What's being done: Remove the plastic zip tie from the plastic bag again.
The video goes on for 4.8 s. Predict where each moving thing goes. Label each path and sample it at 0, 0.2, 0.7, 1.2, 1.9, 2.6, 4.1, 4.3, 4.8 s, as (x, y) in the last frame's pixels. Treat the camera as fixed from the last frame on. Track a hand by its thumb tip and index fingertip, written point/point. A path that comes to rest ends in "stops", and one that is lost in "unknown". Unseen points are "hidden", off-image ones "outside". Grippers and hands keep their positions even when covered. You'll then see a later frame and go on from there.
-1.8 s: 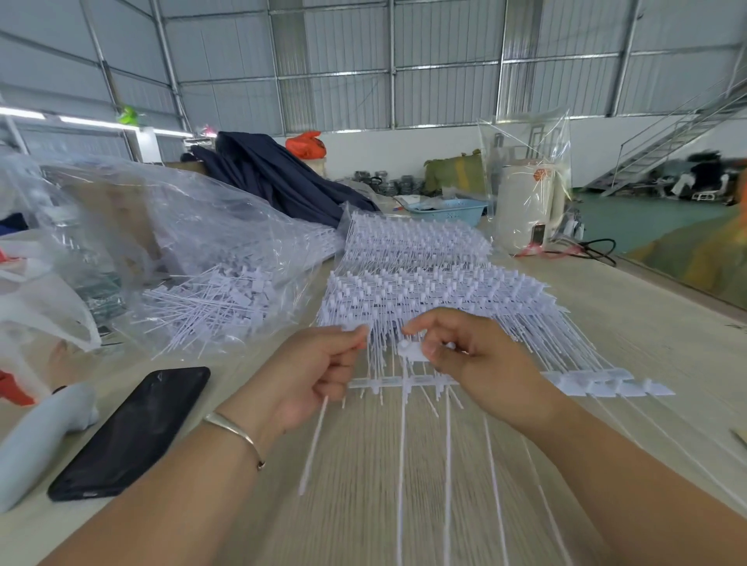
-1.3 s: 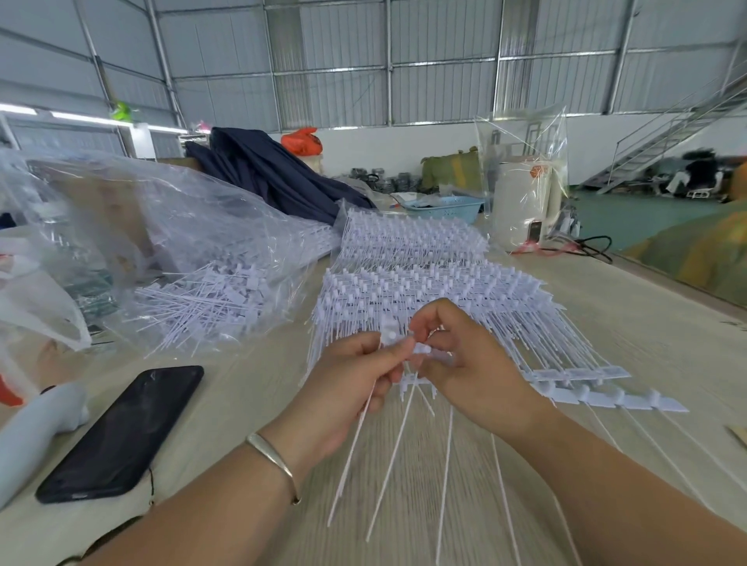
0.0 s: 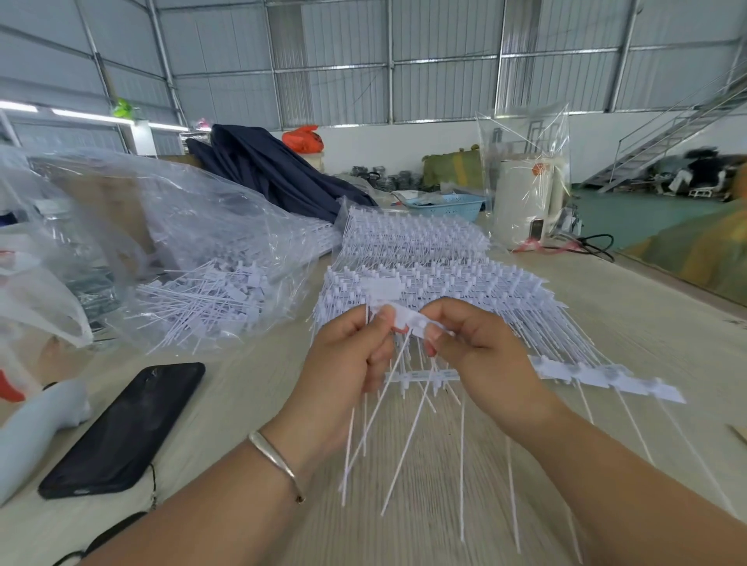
strip of joined white zip ties: (444, 335) (441, 334) (443, 337) (439, 362) (441, 335) (445, 340) (433, 363) (434, 367) (438, 348)
bunch of loose white zip ties: (368, 350) (371, 361) (371, 356) (353, 364) (362, 354) (376, 339) (376, 335) (379, 343) (358, 342)
left hand: (391, 308)/(392, 344) (400, 317)/(393, 340) (395, 318)/(399, 347) (390, 340)/(372, 358) (421, 342)/(397, 344) (398, 333)/(381, 358) (400, 351)/(400, 372) (397, 353)/(399, 371) (401, 361)/(370, 354)
right hand: (424, 325)/(413, 335) (415, 330)/(403, 339) (418, 327)/(414, 339) (419, 346)/(418, 360) (420, 336)/(414, 318) (423, 333)/(426, 349) (428, 349)/(410, 352) (426, 351)/(410, 352) (446, 328)/(425, 324)

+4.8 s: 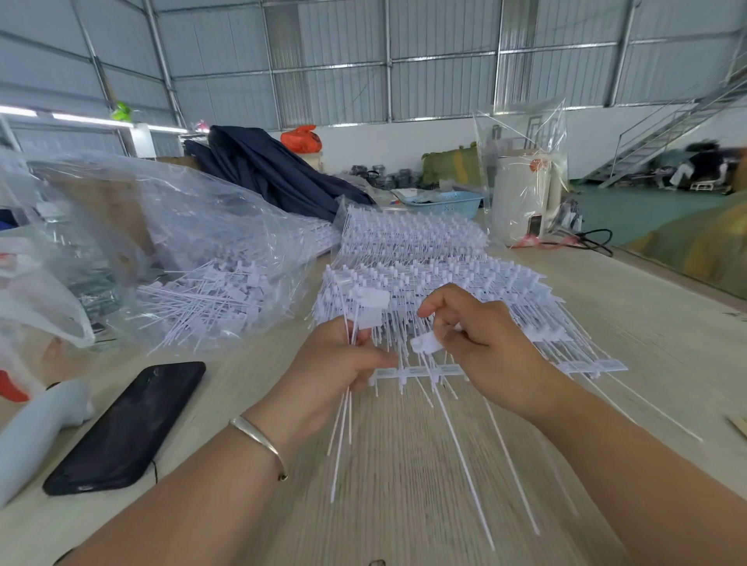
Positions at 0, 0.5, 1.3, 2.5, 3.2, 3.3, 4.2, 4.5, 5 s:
strip of joined white zip ties: (434, 343) (434, 326) (440, 327) (429, 339) (446, 353) (448, 342) (433, 321) (445, 324) (435, 318)
bunch of loose white zip ties: (355, 338) (363, 334) (375, 331) (360, 331) (346, 343) (333, 336) (339, 325) (350, 323) (355, 319)
left hand: (398, 356)/(367, 350) (413, 326)/(400, 341) (391, 332)/(377, 359) (406, 330)/(405, 353) (381, 321)/(362, 342) (366, 309)/(345, 331) (392, 317)/(380, 340) (387, 325)/(369, 353) (388, 311)/(379, 347)
right hand: (442, 323)/(421, 319) (418, 330)/(416, 302) (418, 324)/(427, 342) (427, 329)/(421, 339) (427, 340)/(433, 349) (433, 331)/(438, 341) (424, 320)/(427, 320) (430, 317)/(446, 330) (436, 313)/(430, 328)

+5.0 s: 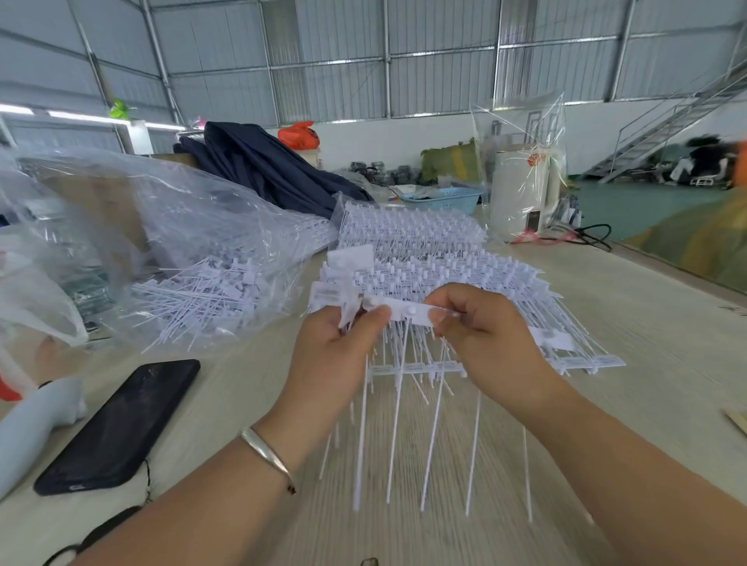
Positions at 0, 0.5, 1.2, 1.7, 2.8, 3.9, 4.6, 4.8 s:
strip of joined white zip ties: (430, 314) (422, 314) (432, 348) (440, 342) (435, 334) (433, 333) (420, 331) (420, 337)
bunch of loose white zip ties: (348, 315) (347, 318) (368, 327) (337, 318) (361, 319) (382, 326) (354, 319) (357, 318)
left hand: (382, 307)/(373, 343) (390, 304)/(402, 330) (394, 339)/(400, 360) (350, 323)/(353, 346) (412, 335)/(390, 359) (391, 330)/(394, 355) (400, 325)/(376, 340) (400, 330)/(388, 351)
right hand: (430, 309)/(424, 324) (426, 305)/(418, 315) (434, 330)/(420, 340) (453, 325)/(439, 340) (412, 339)/(399, 318) (419, 329)/(415, 336) stops

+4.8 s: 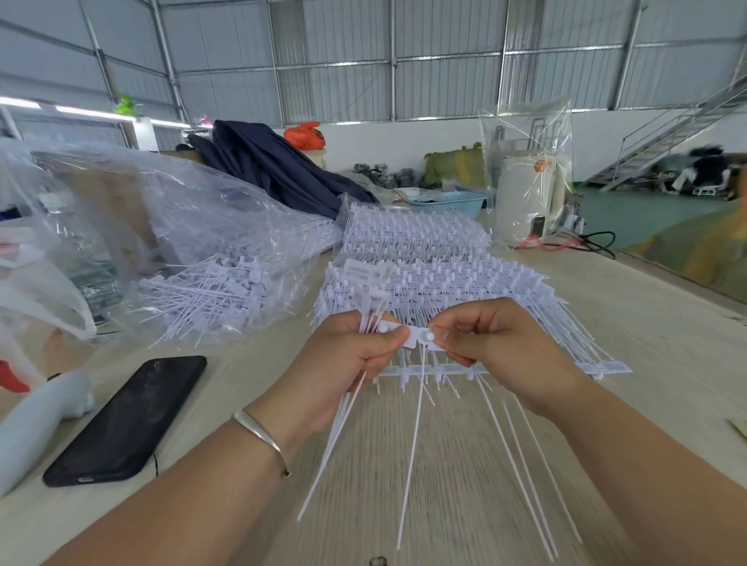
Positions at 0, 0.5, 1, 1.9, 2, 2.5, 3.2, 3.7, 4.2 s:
strip of joined white zip ties: (430, 338) (431, 366) (443, 339) (433, 330) (432, 331) (428, 327) (432, 330) (434, 340) (475, 353)
bunch of loose white zip ties: (368, 319) (383, 326) (366, 315) (355, 317) (360, 316) (370, 316) (366, 321) (374, 324) (391, 336)
left hand: (409, 331)/(399, 351) (407, 355)/(397, 365) (385, 312)/(375, 347) (403, 331)/(393, 333) (401, 333)/(400, 342) (405, 313)/(385, 354) (408, 323)/(416, 348) (411, 335)/(416, 356) (422, 359)/(412, 380)
right hand: (432, 330)/(424, 337) (428, 351)/(424, 362) (442, 321)/(431, 319) (433, 328)/(436, 341) (432, 330)/(436, 344) (433, 321)/(436, 341) (437, 321)/(444, 340) (437, 332)/(441, 347) (462, 339)/(484, 355)

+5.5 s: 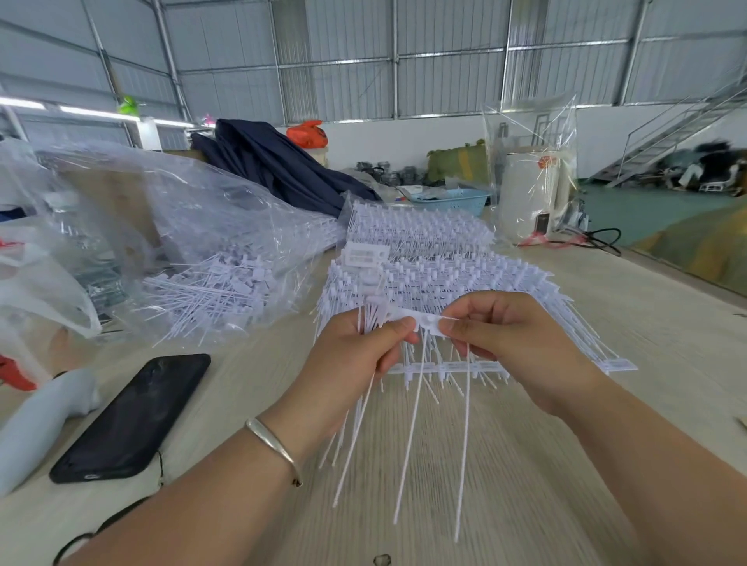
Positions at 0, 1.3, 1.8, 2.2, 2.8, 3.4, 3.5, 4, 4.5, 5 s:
strip of joined white zip ties: (427, 323) (436, 338) (478, 334) (434, 337) (427, 316) (436, 339) (440, 331) (421, 312) (426, 328) (425, 305)
bunch of loose white zip ties: (368, 314) (374, 318) (367, 316) (370, 324) (369, 318) (407, 321) (407, 321) (366, 321) (371, 331) (373, 321)
left hand: (410, 316)/(416, 342) (420, 337)/(423, 361) (400, 320)/(385, 353) (434, 333)/(438, 348) (411, 306)/(423, 332) (417, 321)/(394, 362) (412, 321)/(399, 362) (409, 311)/(414, 341) (421, 328)/(412, 362) (419, 306)/(419, 346)
right hand: (438, 321)/(438, 329) (440, 336)/(442, 343) (462, 335)/(471, 340) (446, 363)/(423, 353) (433, 325)/(421, 324) (444, 323)/(440, 349) (445, 325)/(444, 350) (423, 322)/(420, 333) (428, 342)/(422, 356) (434, 309)/(428, 324)

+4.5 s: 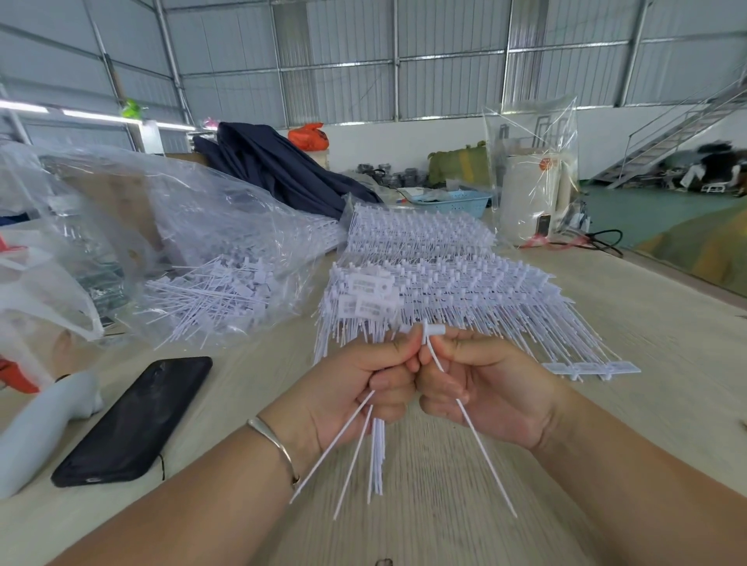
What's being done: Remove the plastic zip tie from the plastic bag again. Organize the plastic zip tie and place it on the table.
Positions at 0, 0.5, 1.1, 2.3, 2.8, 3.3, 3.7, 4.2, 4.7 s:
strip of joined white zip ties: (427, 331) (426, 308) (429, 314) (459, 296) (431, 313) hidden hidden hidden hidden
bunch of loose white zip ties: (372, 334) (375, 324) (403, 318) (369, 324) (379, 314) (337, 275) (252, 244) (231, 277) (206, 284)
left hand: (423, 331)/(414, 365) (420, 309)/(420, 350) (396, 328)/(401, 346) (398, 294)/(417, 347) (410, 296)/(399, 340) (362, 277)/(378, 292) (219, 261)/(243, 264) (216, 279)/(215, 259) (283, 256)/(288, 266)
right hand: (429, 345)/(424, 360) (435, 312)/(429, 327) (448, 317)/(456, 349) (455, 295)/(449, 301) (412, 318)/(434, 340) (420, 324)/(418, 333) (394, 363)/(383, 363) (383, 373)/(374, 376) (402, 353)/(396, 369)

